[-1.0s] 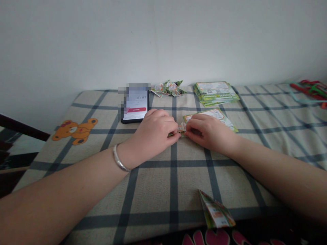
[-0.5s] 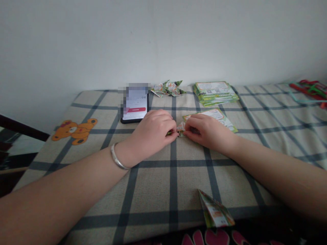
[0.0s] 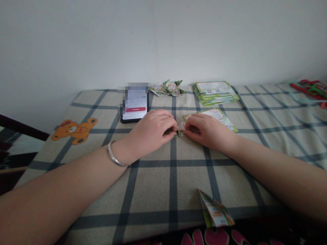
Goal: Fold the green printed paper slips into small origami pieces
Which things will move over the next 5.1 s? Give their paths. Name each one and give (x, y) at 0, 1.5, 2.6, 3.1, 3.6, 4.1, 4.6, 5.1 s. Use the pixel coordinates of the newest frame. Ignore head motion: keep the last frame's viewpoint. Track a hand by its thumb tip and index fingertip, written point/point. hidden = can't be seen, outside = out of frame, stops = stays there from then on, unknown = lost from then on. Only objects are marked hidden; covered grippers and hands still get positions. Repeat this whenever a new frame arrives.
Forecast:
small folded green printed paper slip: (180, 131) (182, 130) (185, 131) stops
left hand: (175, 132)/(174, 132) (173, 136)/(176, 140) (174, 141)/(181, 138) (176, 141)/(183, 137) (175, 141)/(183, 137) (175, 141)/(183, 136) (174, 140)/(183, 136) (173, 140)/(179, 138)
right hand: (186, 131)/(188, 133) (188, 130)/(190, 131) (192, 128)/(188, 130) (194, 130)/(187, 134) (195, 134)/(189, 136) (202, 133)/(194, 134) (207, 129)/(200, 132) (216, 126)/(205, 133)

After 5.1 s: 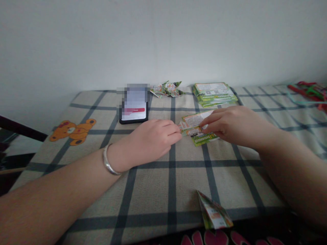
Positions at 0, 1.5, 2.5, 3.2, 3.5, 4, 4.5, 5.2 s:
small folded green printed paper slip: (184, 131) (180, 131) (181, 132) (180, 130) (180, 125) (179, 125) (180, 126) (181, 129)
left hand: (172, 141)/(178, 139) (173, 137)/(178, 118) (176, 134)/(176, 132) (177, 131)/(174, 132) (175, 126)/(173, 130) (177, 127)/(174, 132) (178, 129)/(174, 133) (178, 131)/(176, 133)
right hand: (215, 128)/(204, 134) (193, 134)/(191, 130) (191, 132)/(189, 132) (187, 135)/(187, 132) (192, 129)/(192, 128) (190, 130)/(185, 126) (187, 129)/(186, 128) (187, 129)/(186, 131)

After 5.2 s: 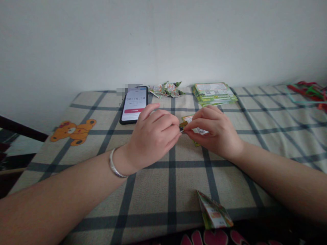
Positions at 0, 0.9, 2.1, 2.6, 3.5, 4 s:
small folded green printed paper slip: (181, 130) (182, 132) (180, 126) (179, 125) (178, 123) (177, 127)
left hand: (178, 131)/(176, 134) (179, 131)/(178, 135) (174, 128)/(175, 129) (175, 130)/(178, 123) (173, 131)/(179, 115) (177, 133)/(182, 122)
right hand: (188, 130)/(186, 131) (187, 131)/(187, 133) (188, 127)/(189, 123) (189, 126)/(188, 126) (185, 131)/(182, 129) (183, 136)/(178, 130)

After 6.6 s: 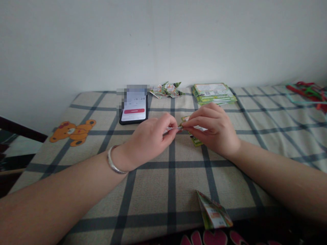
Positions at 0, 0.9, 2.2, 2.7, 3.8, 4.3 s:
right hand: (186, 128)/(183, 128) (186, 129)/(185, 132) (186, 129)/(186, 132) (186, 129)/(187, 130) (185, 131)/(185, 132) (192, 128)/(189, 130)

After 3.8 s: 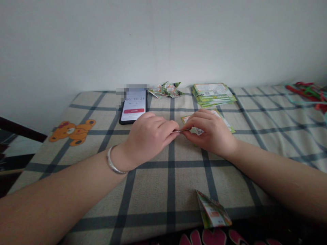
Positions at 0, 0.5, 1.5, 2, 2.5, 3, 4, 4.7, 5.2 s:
right hand: (185, 131)/(185, 133) (191, 128)/(189, 130) (192, 128)/(189, 129) (188, 130)/(186, 130) (184, 131)/(183, 134) (185, 133)/(183, 134) (188, 133)/(187, 135) (185, 133)/(186, 134) (188, 132)/(188, 132)

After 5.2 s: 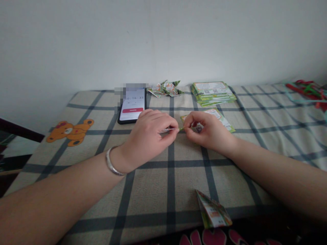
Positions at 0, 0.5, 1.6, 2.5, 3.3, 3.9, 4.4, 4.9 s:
left hand: (175, 127)/(175, 132) (174, 126)/(174, 129) (172, 124)/(174, 122) (173, 128)/(172, 125) (176, 130)/(174, 129) (176, 130)/(175, 132) (176, 130)/(174, 133) (178, 129)/(174, 135)
right hand: (188, 131)/(187, 131) (188, 129)/(187, 128) (186, 125)/(186, 125) (184, 135)/(179, 131) (184, 129)/(185, 129) (183, 128)/(185, 132) stops

